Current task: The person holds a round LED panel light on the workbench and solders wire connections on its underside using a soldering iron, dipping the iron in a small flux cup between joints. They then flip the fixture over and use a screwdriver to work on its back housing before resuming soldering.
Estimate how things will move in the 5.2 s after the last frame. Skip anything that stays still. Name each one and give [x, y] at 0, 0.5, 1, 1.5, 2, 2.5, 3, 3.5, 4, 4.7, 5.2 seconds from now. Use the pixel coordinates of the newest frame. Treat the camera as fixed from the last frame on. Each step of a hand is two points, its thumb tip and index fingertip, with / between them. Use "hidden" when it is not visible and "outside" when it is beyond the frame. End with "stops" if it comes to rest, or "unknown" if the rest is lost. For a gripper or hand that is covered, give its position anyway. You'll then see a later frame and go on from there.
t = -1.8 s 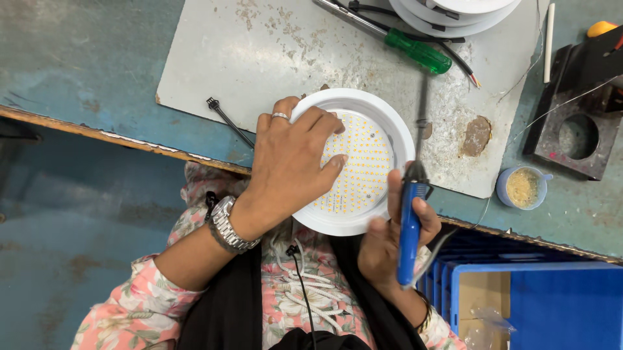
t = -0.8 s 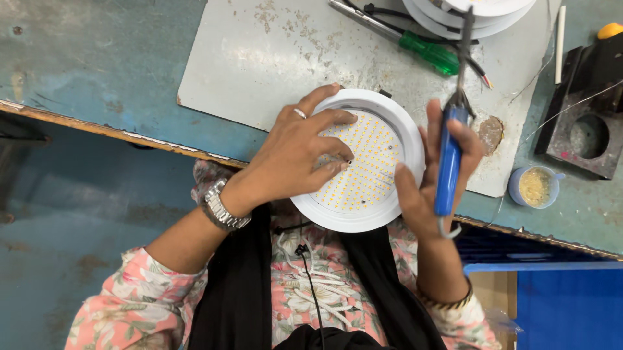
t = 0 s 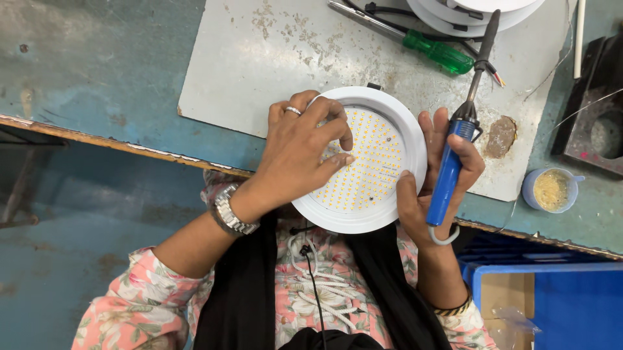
round white LED panel light: [354, 159] [353, 161] [358, 170] [357, 170] [358, 170] [357, 170] [356, 170] [357, 170] [348, 171] [360, 169] [365, 167]
blue-handled soldering iron: [464, 119] [459, 122] [468, 121] [483, 136] [485, 136] [483, 136] [497, 145] [601, 254] outside outside [469, 149]
small blue flux cup: [550, 190] [550, 190] [550, 190] [550, 190] [550, 190] [550, 190] [550, 190] [550, 190] [550, 190] [532, 197] [396, 178]
left hand: [348, 162]/[344, 149] [346, 178]/[343, 176] [358, 165]/[354, 158] [348, 182]/[349, 181] [351, 180]/[341, 178] [343, 180]/[342, 180] [347, 180]/[341, 177] [346, 180]/[340, 177] [336, 179]/[333, 176] [347, 175]/[345, 170] [358, 175]/[354, 162]
right hand: [406, 174]/[447, 146] [404, 175]/[442, 148] [410, 174]/[450, 149] [410, 173]/[452, 163] [410, 176]/[457, 163] [410, 176]/[457, 162] [417, 181]/[474, 176] [511, 220]/[605, 246] [496, 211]/[602, 221] [492, 211]/[612, 228] [384, 201]/[435, 184]

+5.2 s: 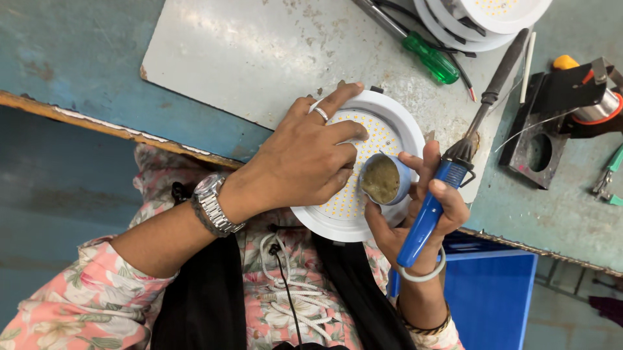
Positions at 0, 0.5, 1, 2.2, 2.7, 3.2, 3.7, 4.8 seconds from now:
blue-handled soldering iron: [458, 157] [455, 156] [452, 156] [519, 192] [571, 234] [567, 231] [512, 225] [467, 200]
small blue flux cup: [386, 179] [384, 176] [380, 177] [434, 179] [505, 204] [500, 199] stops
left hand: [347, 172]/[344, 159] [350, 168]/[344, 156] [351, 170]/[345, 156] [346, 169]/[339, 163] [341, 168]/[333, 162] [341, 168]/[332, 165] [341, 165]/[336, 162] [344, 163]/[336, 157]
right hand: [365, 199]/[431, 188] [365, 199]/[426, 187] [363, 200]/[423, 188] [407, 198]/[495, 206] [477, 214]/[552, 234] [491, 217]/[554, 229] [555, 257]/[565, 234] [486, 195]/[482, 198]

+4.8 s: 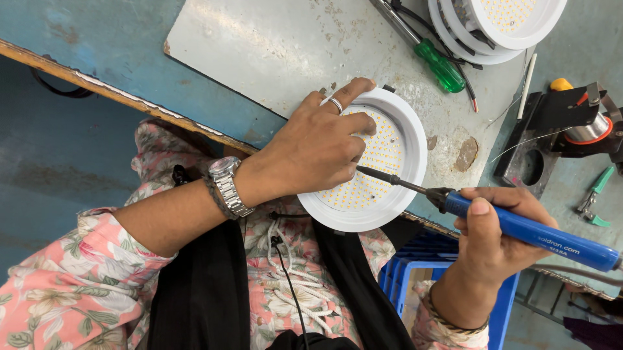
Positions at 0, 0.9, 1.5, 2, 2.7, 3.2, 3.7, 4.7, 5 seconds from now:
round white LED panel light: [357, 159] [357, 158] [356, 159] [355, 159] [354, 163] [311, 81] outside outside hidden
blue-handled soldering iron: [462, 204] [463, 205] [458, 204] [474, 210] [538, 156] [545, 206] [558, 235] outside hidden
round white LED panel light: [513, 14] [513, 14] [513, 14] [513, 14] [513, 14] [513, 14] outside outside [184, 53]
green-handled screwdriver: [422, 47] [422, 47] [422, 47] [422, 47] [422, 47] [422, 47] [422, 47] [422, 47] [408, 42]
left hand: [347, 160]/[341, 153] [348, 157]/[342, 152] [347, 157]/[342, 151] [346, 157]/[342, 151] [328, 112]/[336, 81] unknown
right hand: [481, 200]/[476, 203] [487, 200]/[484, 204] [471, 195]/[470, 198] [503, 207]/[500, 211] [553, 224]/[528, 212] [549, 242]/[521, 226] [554, 264]/[553, 246] [530, 170]/[533, 157] [418, 77]/[414, 41]

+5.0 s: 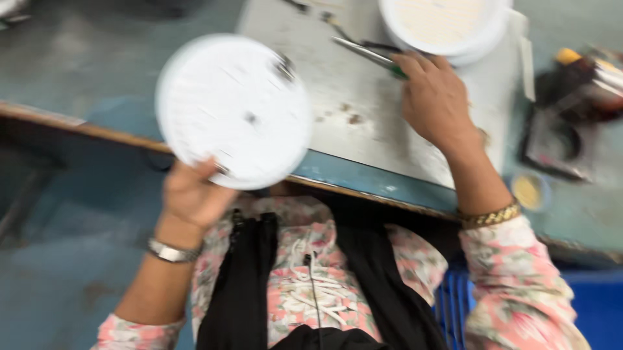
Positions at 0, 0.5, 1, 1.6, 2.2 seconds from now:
round white LED panel light: [235, 112] [238, 181] [251, 187] [258, 172] [242, 200]
green-handled screwdriver: [391, 63] [418, 85] [429, 150] [362, 227] [350, 242]
left hand: [213, 157]/[221, 111] [248, 240]/[246, 195] [272, 243]/[272, 204] [281, 220]/[282, 188] [259, 252]/[252, 217]
right hand: [412, 87]/[399, 61] [430, 97]/[427, 90] [462, 124]/[445, 121] [379, 207]/[369, 229] [365, 226]/[349, 241]

